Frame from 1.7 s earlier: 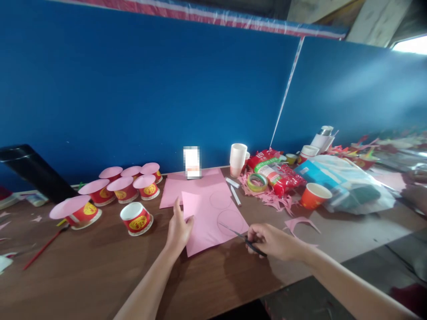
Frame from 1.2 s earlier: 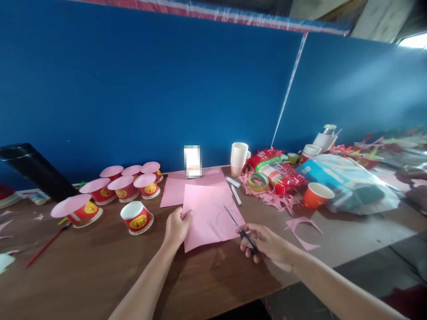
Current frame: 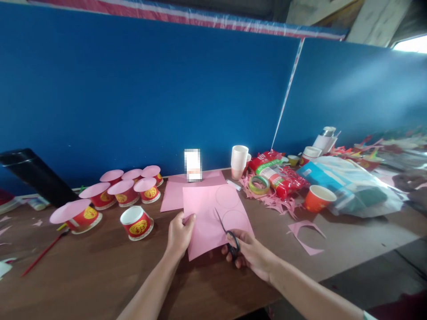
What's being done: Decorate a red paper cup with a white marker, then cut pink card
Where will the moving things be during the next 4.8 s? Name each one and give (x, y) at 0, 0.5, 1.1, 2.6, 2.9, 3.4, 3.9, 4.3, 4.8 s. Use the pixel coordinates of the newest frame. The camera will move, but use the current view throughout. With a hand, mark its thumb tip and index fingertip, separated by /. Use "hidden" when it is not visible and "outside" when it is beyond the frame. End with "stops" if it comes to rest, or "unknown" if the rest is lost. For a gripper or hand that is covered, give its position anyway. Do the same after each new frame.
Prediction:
black-handled scissors: (228, 236) (226, 233) (227, 232) (227, 226) (225, 222) (224, 222) (226, 219) (226, 214) (225, 212)
left hand: (195, 215)/(191, 224) (197, 215)/(193, 223) (197, 215)/(193, 223) (199, 217)/(198, 219) (201, 218)/(200, 220) stops
right hand: (227, 234)/(227, 240) (226, 231)/(226, 236) (226, 231)/(225, 235) (225, 225)/(225, 229) (225, 222)/(226, 227) (224, 220)/(225, 227) (225, 220)/(224, 224) (224, 214)/(225, 217) (224, 211)/(224, 214)

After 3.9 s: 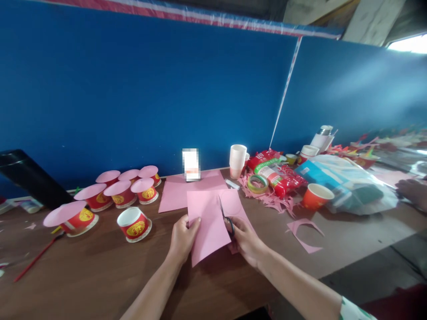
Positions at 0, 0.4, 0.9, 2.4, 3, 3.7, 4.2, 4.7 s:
black-handled scissors: (225, 220) (225, 215) (225, 213) (270, 231) stops
pink card with traced circle: (218, 222) (217, 223) (218, 223) (236, 230) (236, 230) (236, 230) (236, 230) (224, 240)
plain pink card rectangle: hidden hidden hidden (212, 225) (260, 192) (259, 183) (263, 184) (263, 184)
right hand: (224, 220)/(224, 224) (223, 215)/(224, 217) (223, 212)/(223, 214) (235, 228)/(231, 219) (273, 188)/(268, 189) (264, 177)/(263, 171) (238, 199)/(235, 192) (227, 215)/(230, 206)

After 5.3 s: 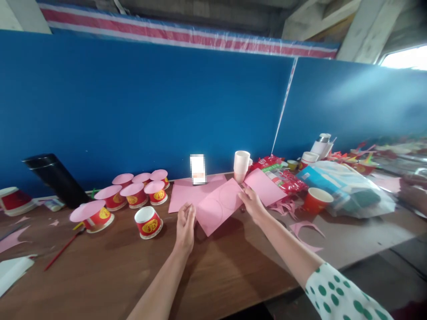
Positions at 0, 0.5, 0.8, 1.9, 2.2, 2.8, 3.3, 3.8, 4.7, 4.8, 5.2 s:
black-handled scissors: (272, 222) (272, 222) (272, 222) (268, 226) (269, 226) (277, 230) (233, 234) (220, 221) (225, 220) stops
pink card with traced circle: (219, 206) (217, 203) (217, 205) (218, 207) (218, 206) (217, 206) (208, 200) (190, 191) (209, 198) stops
left hand: (193, 209)/(190, 203) (203, 211)/(204, 208) (207, 215)/(206, 217) (204, 214)/(202, 222) (204, 214)/(201, 222) (204, 214)/(201, 222) (198, 210)/(198, 215) (183, 203)/(183, 205) (197, 209)/(197, 215) stops
right hand: (238, 192)/(239, 197) (239, 197)/(241, 203) (240, 198)/(239, 202) (276, 227)/(269, 224) (274, 230)/(269, 227) (288, 237)/(276, 231) (236, 242)/(229, 233) (222, 230)/(219, 224) (223, 227)/(219, 225) stops

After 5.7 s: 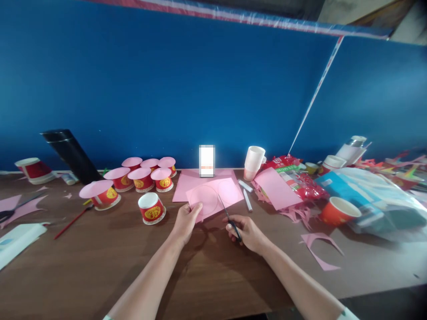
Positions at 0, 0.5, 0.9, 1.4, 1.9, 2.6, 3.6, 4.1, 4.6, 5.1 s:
black-handled scissors: (230, 221) (230, 222) (231, 221) (231, 219) (232, 219) (233, 217) (234, 216) (244, 211) (261, 230) (244, 197)
pink card with traced circle: (212, 198) (212, 199) (212, 198) (214, 202) (213, 202) (214, 206) (215, 209) (202, 200) (201, 200) (210, 204)
pink card square with traced circle: hidden hidden hidden hidden hidden hidden (240, 205) (237, 217) (262, 224) (278, 226)
left hand: (203, 203)/(203, 210) (204, 203)/(202, 211) (205, 204)/(204, 211) (208, 208)/(208, 216) (209, 207)/(208, 215) (212, 210)/(213, 216) (214, 212)/(216, 217) (206, 207)/(205, 202) (204, 205)/(203, 203) (208, 209)/(205, 202)
right hand: (226, 224)/(224, 222) (226, 224)/(224, 222) (226, 224)/(224, 221) (227, 223)/(227, 225) (227, 223)/(228, 226) (228, 221)/(229, 225) (229, 220)/(231, 225) (241, 217)/(239, 208) (276, 239)/(262, 227) (237, 204)/(239, 194)

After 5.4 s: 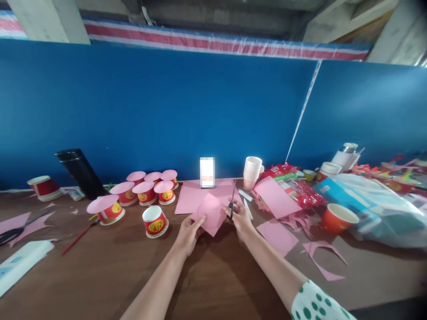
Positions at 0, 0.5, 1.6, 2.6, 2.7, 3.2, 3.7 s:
pink card with traced circle: (210, 214) (212, 213) (211, 206) stops
left hand: (206, 216)/(206, 213) (212, 214)/(211, 214) (214, 210)/(215, 213) stops

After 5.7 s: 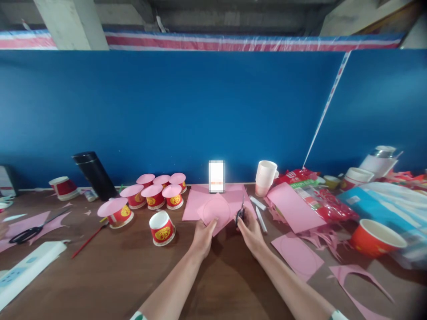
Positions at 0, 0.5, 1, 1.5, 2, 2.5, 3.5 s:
black-handled scissors: (241, 212) (237, 217) (234, 220) stops
right hand: (238, 216)/(238, 210) (232, 220)/(232, 212) (230, 225)/(228, 222) (231, 225)/(231, 229) (231, 226)/(231, 229) (230, 226)/(231, 230) (229, 224)/(228, 223)

